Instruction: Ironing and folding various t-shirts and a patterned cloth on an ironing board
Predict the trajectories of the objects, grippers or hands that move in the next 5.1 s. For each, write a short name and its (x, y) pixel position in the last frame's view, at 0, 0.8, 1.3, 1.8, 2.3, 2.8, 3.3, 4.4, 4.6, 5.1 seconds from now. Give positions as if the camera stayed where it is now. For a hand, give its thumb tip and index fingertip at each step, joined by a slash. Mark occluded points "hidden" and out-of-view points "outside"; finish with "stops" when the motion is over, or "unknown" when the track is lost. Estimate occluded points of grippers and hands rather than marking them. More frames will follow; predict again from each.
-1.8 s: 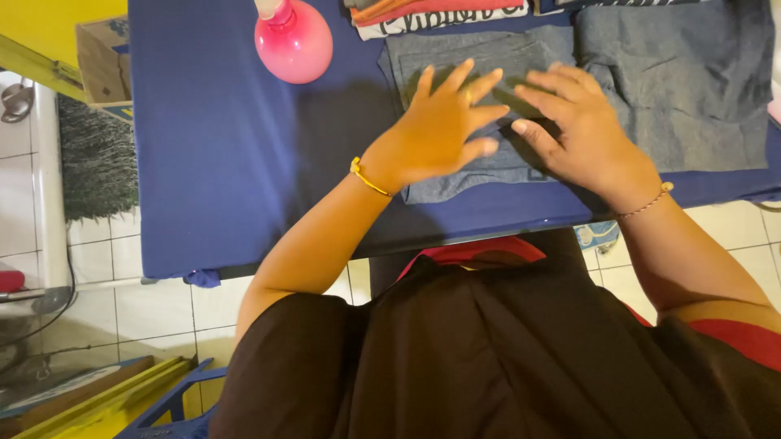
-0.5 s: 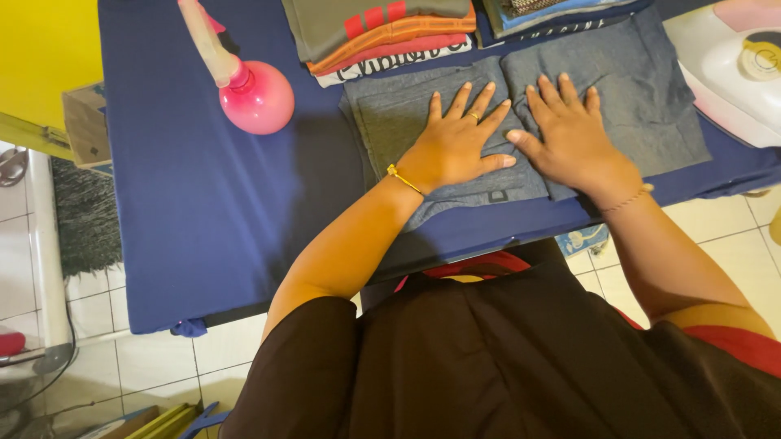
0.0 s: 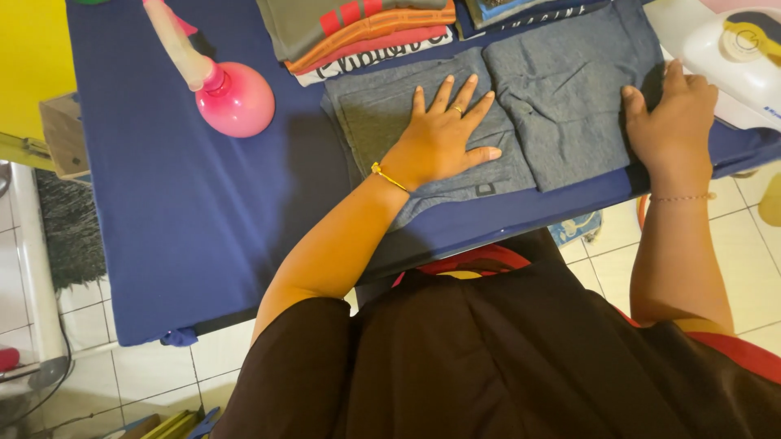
blue-grey t-shirt with dark lettering: (506, 112) (469, 122) (474, 122) (514, 110) (514, 111) (509, 110) (519, 107) (514, 117) (517, 106) (517, 106)
left hand: (498, 152)/(491, 94) (364, 44)/(369, 37) (390, 85)/(379, 43) (435, 67)/(405, 22) (399, 71)/(397, 24) (481, 150)/(477, 95) (535, 137)/(530, 86) (579, 113)/(565, 57) (565, 146)/(559, 82) (534, 151)/(538, 97)
right hand: (629, 89)/(678, 60) (372, 171)/(366, 122) (572, 72)/(572, 49) (512, 111)/(528, 59) (418, 220)/(404, 175) (516, 107)/(543, 58) (613, 87)/(623, 63) (571, 57)/(581, 22) (573, 52)/(592, 16) outside

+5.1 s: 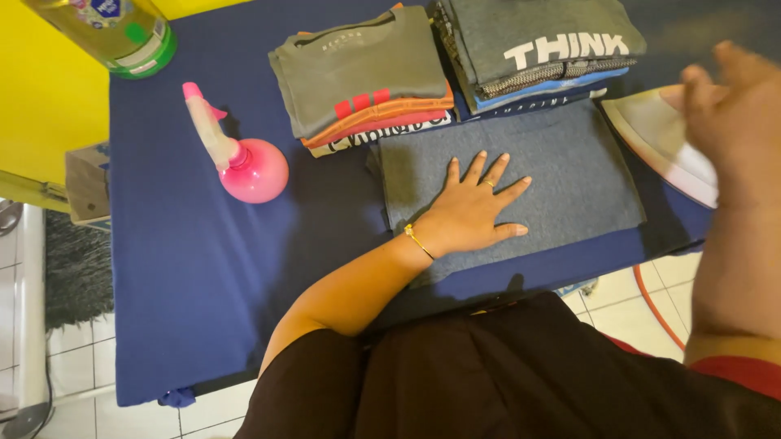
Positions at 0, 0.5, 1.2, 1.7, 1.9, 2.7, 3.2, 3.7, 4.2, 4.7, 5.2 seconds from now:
blue-grey t-shirt with dark lettering: (510, 189) (506, 192) (502, 194) (504, 196) (504, 196) (504, 196) (504, 196) (506, 201) (501, 207) (495, 191) (513, 196)
white and pink iron: (683, 144) (713, 151) (567, 144) (579, 154) (536, 161) (522, 229) (629, 201) (613, 164) (592, 171) (530, 216) (707, 148)
left hand: (527, 230)/(530, 179) (526, 228)/(530, 179) (526, 216)/(526, 154) (491, 146)/(463, 93) (422, 107)/(427, 87) (429, 114)/(430, 89) (449, 127)/(441, 93) (496, 208)/(492, 162) (497, 179)/(487, 128) (465, 146)/(462, 113) (493, 199)/(487, 155)
right hand: (695, 67)/(725, 50) (693, 100)/(681, 107) (516, 124)/(564, 102) (533, 125)/(576, 101) (482, 154)/(531, 134) (471, 235)/(517, 209) (587, 161)/(630, 159) (571, 117)/(627, 114) (548, 139)/(597, 109) (492, 229)/(522, 199) (683, 90)/(685, 89)

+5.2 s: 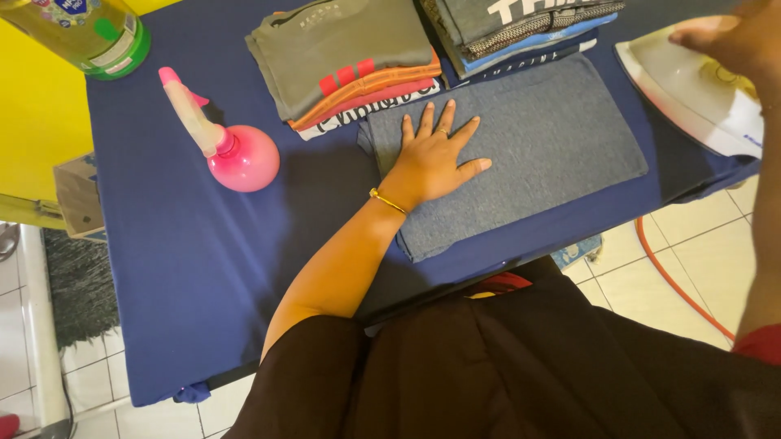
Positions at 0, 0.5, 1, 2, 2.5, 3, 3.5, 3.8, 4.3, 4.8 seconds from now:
blue-grey t-shirt with dark lettering: (508, 154) (500, 157) (501, 149) (455, 157) (531, 148) (523, 153) (513, 156) (515, 160) (520, 165) (520, 156)
white and pink iron: (702, 88) (697, 73) stops
left hand: (488, 160)/(477, 118) (488, 159)/(476, 116) (504, 180)/(499, 148) (434, 107)/(423, 76) (492, 100)/(498, 58) (469, 99)/(484, 75) (449, 117)/(453, 100) (482, 124)/(482, 86) (501, 152)/(477, 107) (500, 151)/(475, 107)
right hand: (672, 32)/(675, 32) (537, 105)/(556, 66) (571, 107)/(607, 96) (484, 150)/(497, 101) (500, 213)/(505, 143) (549, 170)/(534, 147) (505, 156)/(502, 107) (495, 127)/(503, 88) (520, 108)/(524, 80) (552, 125)/(566, 84)

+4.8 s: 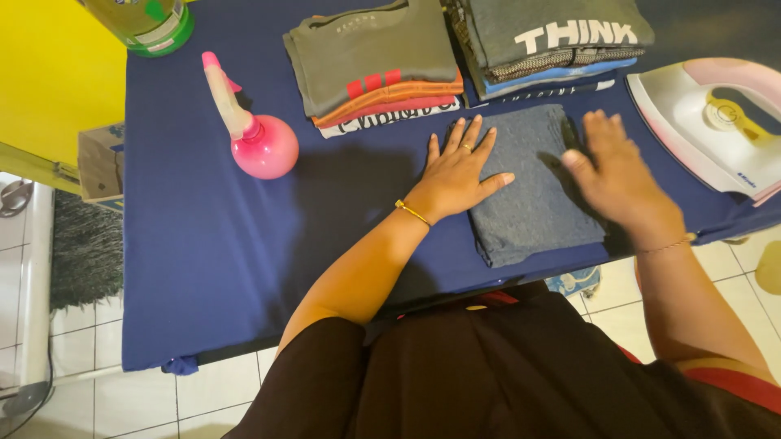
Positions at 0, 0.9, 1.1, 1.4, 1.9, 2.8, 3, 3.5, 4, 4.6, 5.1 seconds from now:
blue-grey t-shirt with dark lettering: (531, 183) (528, 186) (528, 186) (528, 186) (528, 186) (528, 186) (528, 186) (528, 186) (528, 186) (513, 135) (512, 173)
white and pink iron: (714, 122) (705, 144) (703, 149) (589, 145) (562, 206) (596, 176) (562, 175) (685, 138) (699, 125) stops
left hand: (512, 176)/(493, 131) (462, 129)/(460, 129) (463, 126)/(463, 131) (460, 127)/(463, 133) (458, 127)/(459, 135) (459, 127)/(462, 134) (459, 127)/(460, 135) (458, 128)/(456, 138) (512, 151)/(517, 137) (436, 88)/(513, 117) (474, 127)/(473, 120)

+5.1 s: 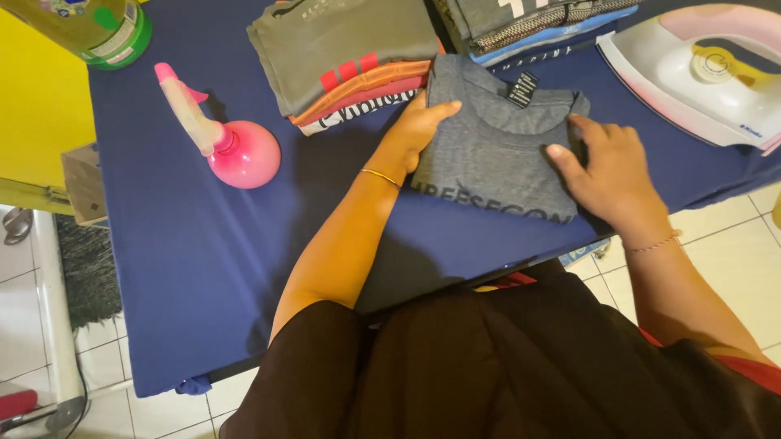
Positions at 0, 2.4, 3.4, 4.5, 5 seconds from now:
white and pink iron: (702, 71) hidden (546, 140) (610, 96) (532, 170)
left hand: (458, 101)/(457, 93) (443, 108)/(445, 105) (434, 104)/(438, 104) (440, 111)/(442, 104) (435, 110)/(442, 104)

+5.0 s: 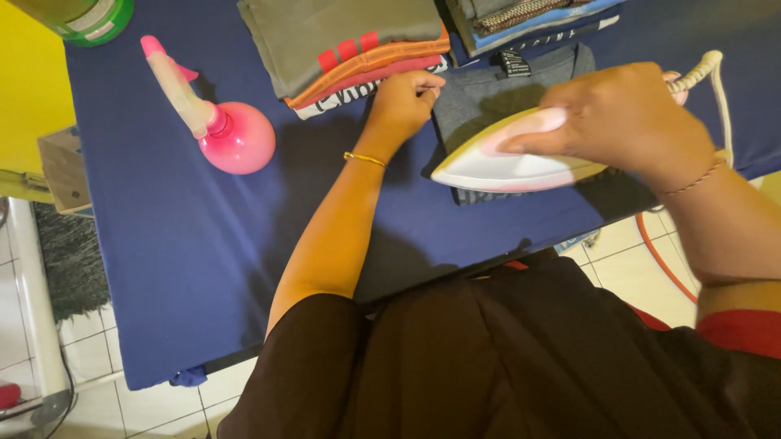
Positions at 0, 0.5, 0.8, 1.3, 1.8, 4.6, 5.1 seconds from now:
blue-grey t-shirt with dark lettering: (519, 122) (535, 127) (527, 126) (527, 126) (543, 126) outside outside
white and pink iron: (537, 152) (647, 63) (627, 136) (578, 138) (710, 59) (713, 49) (713, 49)
left hand: (436, 91)/(443, 85) (526, 154)/(514, 100) (496, 98)/(491, 65) (482, 94)/(479, 61) (515, 172)/(512, 101) outside (393, 64)/(375, 9)
right hand: (508, 151)/(577, 130) (619, 5)/outside (624, 97)/(653, 97) (561, 121)/(604, 112) outside/(736, 10) unknown

